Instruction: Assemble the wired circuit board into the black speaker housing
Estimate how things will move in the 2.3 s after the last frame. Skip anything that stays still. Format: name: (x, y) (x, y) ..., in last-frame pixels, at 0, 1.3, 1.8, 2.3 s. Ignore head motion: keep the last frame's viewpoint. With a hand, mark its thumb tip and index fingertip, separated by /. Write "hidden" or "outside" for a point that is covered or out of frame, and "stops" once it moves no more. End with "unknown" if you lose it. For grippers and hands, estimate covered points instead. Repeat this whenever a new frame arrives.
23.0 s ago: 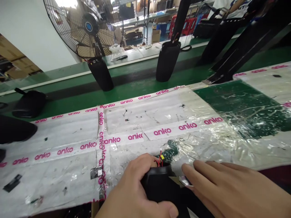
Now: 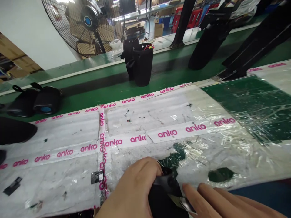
small metal blade tool: hidden hidden (184, 192) (177, 195)
left hand: outside/(165, 181) outside/(167, 174) outside/(153, 173) outside/(159, 171)

